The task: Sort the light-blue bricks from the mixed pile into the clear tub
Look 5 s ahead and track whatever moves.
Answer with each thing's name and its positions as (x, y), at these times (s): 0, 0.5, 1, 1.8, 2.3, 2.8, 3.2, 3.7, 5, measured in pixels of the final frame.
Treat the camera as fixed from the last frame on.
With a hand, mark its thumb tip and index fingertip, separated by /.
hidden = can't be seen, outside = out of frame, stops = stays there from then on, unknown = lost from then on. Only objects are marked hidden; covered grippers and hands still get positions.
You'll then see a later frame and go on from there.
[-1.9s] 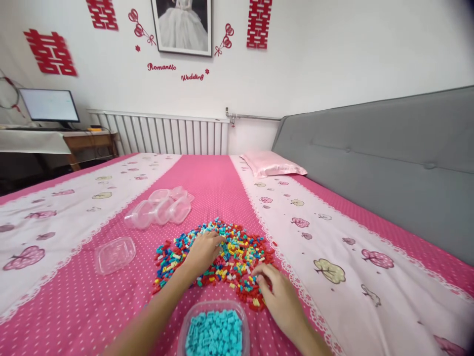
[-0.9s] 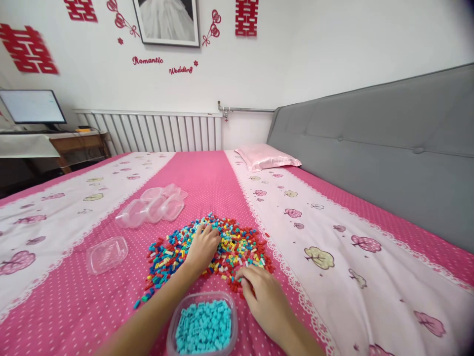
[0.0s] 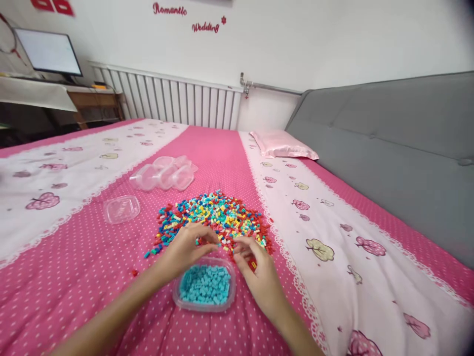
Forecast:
light-blue brick: (220, 246) (208, 287) (190, 270) (190, 273) (189, 271) (192, 273) (197, 284) hidden hidden
small bunch of light-blue bricks: hidden hidden hidden (234, 216) (237, 246) (241, 250) (236, 256) (236, 263) hidden
left hand: (215, 244)/(216, 244) (206, 289)/(205, 293) (185, 270)/(186, 270) (185, 273)/(186, 273) (185, 271)/(186, 271) (189, 274)/(195, 271) (194, 283)/(203, 285) (197, 303)/(204, 317) (201, 302)/(191, 321)
right hand: (235, 253)/(231, 244) (216, 284)/(213, 289) (239, 220)/(231, 214) (233, 219)/(232, 213) (240, 251)/(243, 242) (246, 243)/(245, 245) (235, 250)/(234, 260) (229, 269)/(229, 270) (221, 279)/(224, 286)

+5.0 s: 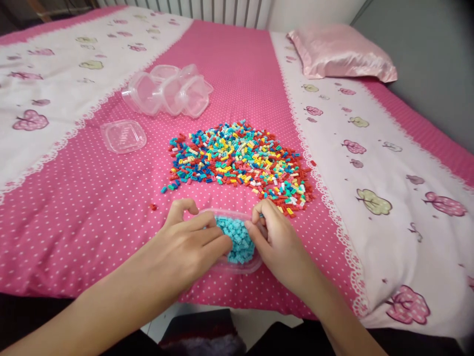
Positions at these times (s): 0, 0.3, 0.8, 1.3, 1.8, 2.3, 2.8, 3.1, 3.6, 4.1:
clear tub of light-blue bricks: (233, 241) (233, 241) (233, 241) (233, 241) (233, 241) (223, 235) (230, 203) (226, 207) stops
small bunch of light-blue bricks: hidden hidden hidden hidden hidden (257, 219) (237, 173) hidden hidden hidden
left hand: (229, 245)/(218, 259) (229, 235)/(220, 246) (210, 229)/(205, 245) (194, 226)/(206, 246) (190, 233)/(201, 251) (207, 247)/(232, 206) (200, 216)/(230, 177) (220, 195)/(223, 194) (218, 192)/(228, 193) (219, 192)/(228, 194)
right hand: (249, 220)/(253, 227) (260, 218)/(248, 224) (233, 234)/(238, 244) (233, 233)/(238, 244) (231, 234)/(238, 245) (248, 217)/(245, 226) (230, 168)/(233, 174) (231, 196)/(223, 199) (222, 213)/(232, 216) (225, 210)/(218, 217)

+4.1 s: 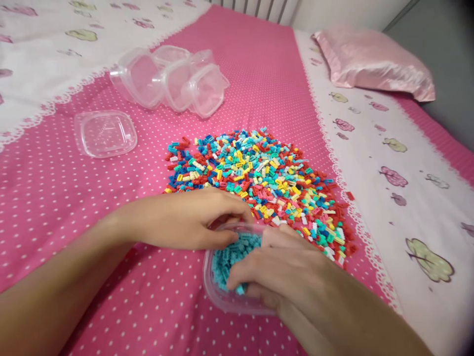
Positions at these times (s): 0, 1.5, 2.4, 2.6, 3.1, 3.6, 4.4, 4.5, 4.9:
small bunch of light-blue bricks: hidden hidden hidden hidden hidden hidden (305, 245) (290, 271) hidden
left hand: (234, 238)/(248, 241) (246, 240)/(248, 246) (246, 240)/(241, 248) (246, 239)/(239, 247) (246, 239)/(236, 246) (244, 240)/(237, 247) (243, 240)/(234, 241) stops
right hand: (246, 282)/(236, 301) (244, 271)/(239, 302) (237, 276)/(233, 295) (239, 272)/(239, 295) (238, 268)/(243, 299) (244, 269)/(245, 296) (283, 258)/(308, 251) (274, 269)/(300, 273) (237, 293)/(251, 303)

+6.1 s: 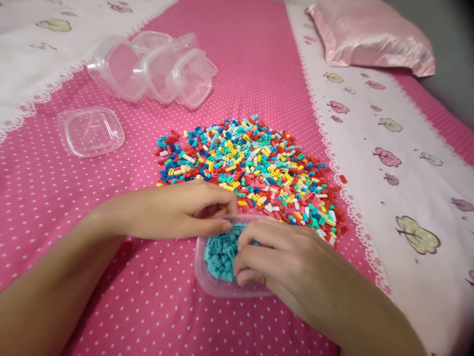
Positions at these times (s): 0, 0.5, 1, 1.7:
right hand: (237, 260)/(246, 283) (238, 266)/(244, 283) (239, 271)/(240, 286) (253, 249)/(250, 264)

